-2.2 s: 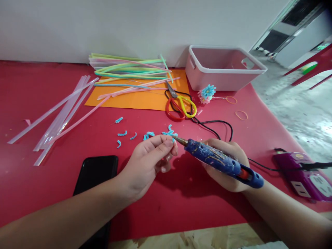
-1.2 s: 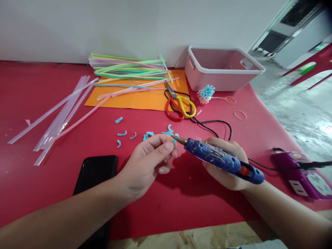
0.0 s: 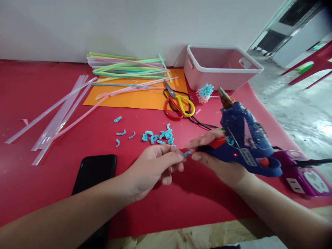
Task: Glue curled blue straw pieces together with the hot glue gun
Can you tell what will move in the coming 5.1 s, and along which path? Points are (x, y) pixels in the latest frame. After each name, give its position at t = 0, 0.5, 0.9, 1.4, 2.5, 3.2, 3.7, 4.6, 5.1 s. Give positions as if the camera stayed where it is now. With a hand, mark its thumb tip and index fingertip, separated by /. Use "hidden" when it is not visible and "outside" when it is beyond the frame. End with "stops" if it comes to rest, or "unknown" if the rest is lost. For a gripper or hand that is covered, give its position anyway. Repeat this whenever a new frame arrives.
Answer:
blue hot glue gun: (248, 137) (249, 136) (247, 137) (245, 138) (215, 152) (210, 155) (210, 155) (213, 155) (215, 159)
short blue straw piece: (187, 154) (188, 155) (188, 155) (187, 155) (168, 138) (169, 137) (169, 135) stops
left hand: (184, 157)/(179, 162) (187, 154)/(183, 160) (186, 157)/(181, 164) (184, 157)/(182, 164) (165, 138)/(164, 146) (166, 138)/(166, 146) (167, 137)/(168, 143) stops
right hand: (190, 154)/(205, 146) (192, 152)/(210, 147) (190, 153)/(208, 147) (190, 152)/(206, 147) (200, 157)/(203, 155) (201, 156)/(200, 152) (200, 158)/(200, 154) (202, 158)/(203, 155) (203, 159)/(202, 155)

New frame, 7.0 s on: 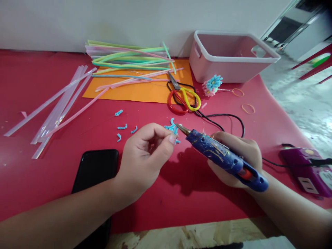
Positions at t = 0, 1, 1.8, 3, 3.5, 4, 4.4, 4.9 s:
blue hot glue gun: (223, 157) hidden (246, 127) (258, 144) (228, 149) (227, 152) stops
short blue straw piece: (175, 133) (187, 139) (195, 160) (186, 135) (175, 125) stops
left hand: (171, 136)/(169, 148) (181, 142)/(180, 149) (192, 158)/(191, 156) (184, 139)/(185, 146) (181, 131)/(174, 134) stops

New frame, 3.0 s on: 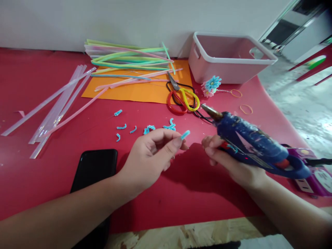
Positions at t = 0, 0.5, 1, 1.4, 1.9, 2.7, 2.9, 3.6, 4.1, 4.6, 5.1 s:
blue hot glue gun: (255, 144) (226, 149) (225, 152) (226, 152) (224, 152) (220, 153) (219, 153) (214, 157) (216, 158) (218, 156) (221, 158)
short blue straw piece: (185, 135) (175, 125) (175, 124) (176, 125) (175, 124) (174, 126) (173, 127) (171, 129) (172, 127) (174, 127) (175, 126)
left hand: (183, 139)/(184, 146) (180, 131)/(173, 134) (180, 130)/(173, 134) (180, 129)/(173, 134) (179, 129)/(172, 135) (174, 130)/(170, 138) (173, 130)/(170, 138) (172, 130)/(168, 141) (172, 130)/(171, 138) (174, 131)/(174, 135) (174, 131)/(173, 133)
right hand: (205, 147)/(210, 150) (206, 148)/(213, 153) (206, 149)/(210, 151) (205, 148)/(212, 153) (207, 151)/(212, 154) (207, 153)/(210, 154) stops

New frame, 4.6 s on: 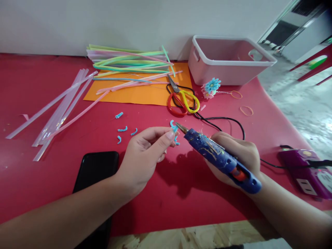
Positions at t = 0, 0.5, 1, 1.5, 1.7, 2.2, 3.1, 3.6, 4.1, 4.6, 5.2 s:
left hand: (175, 133)/(174, 137) (174, 133)/(174, 135) (174, 132)/(173, 136) (175, 132)/(172, 138) (176, 132)/(172, 138) (176, 132)/(171, 140) (171, 133)/(168, 141) (171, 131)/(169, 139) (169, 132)/(168, 141) stops

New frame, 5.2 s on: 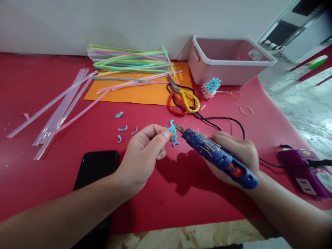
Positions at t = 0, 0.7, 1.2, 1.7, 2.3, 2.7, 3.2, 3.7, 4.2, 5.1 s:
blue hot glue gun: (216, 155) (212, 156) (212, 156) (207, 159) (211, 158) (217, 151) (216, 154) (212, 157) (211, 160) (212, 162)
left hand: (169, 133)/(166, 141) (168, 136)/(160, 143) (167, 136)/(162, 143) (168, 138)/(163, 145) (168, 137)/(164, 145) (173, 132)/(171, 137) (174, 132)/(173, 139) (167, 133)/(164, 143) (166, 136)/(162, 144) (168, 137)/(163, 148)
right hand: (203, 150)/(213, 158) (202, 153)/(211, 159) (203, 153)/(205, 156) (205, 150)/(202, 154) (206, 151)/(204, 153) (209, 147)/(210, 150) (208, 148)/(207, 150) (207, 153)/(203, 152) (207, 153)/(202, 154) (209, 154)/(202, 155)

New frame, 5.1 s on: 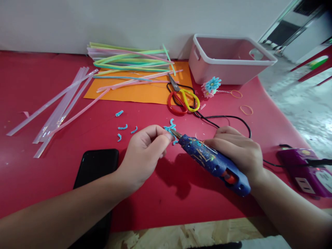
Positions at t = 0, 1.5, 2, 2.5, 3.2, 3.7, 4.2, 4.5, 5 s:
blue hot glue gun: (212, 160) (225, 139) (224, 140) (225, 140) (226, 141) (228, 143) (229, 147) (228, 150) (228, 152)
short blue straw piece: (171, 133) (174, 124) (174, 124) (175, 125) (175, 126) (175, 127) (173, 128) stops
left hand: (168, 135)/(163, 146) (174, 129)/(171, 133) (174, 129)/(173, 132) (174, 131)/(174, 133) (174, 131)/(173, 134) (174, 131)/(173, 134) (173, 130)/(170, 139) (172, 130)/(170, 141) (172, 130)/(169, 142)
right hand: (208, 152)/(202, 153) (198, 161)/(197, 158) (200, 162)/(199, 158) (201, 162)/(200, 158) (202, 161)/(202, 158) (200, 158)/(201, 158) (203, 156)/(200, 157) (204, 156)/(208, 163) (205, 155)/(211, 165)

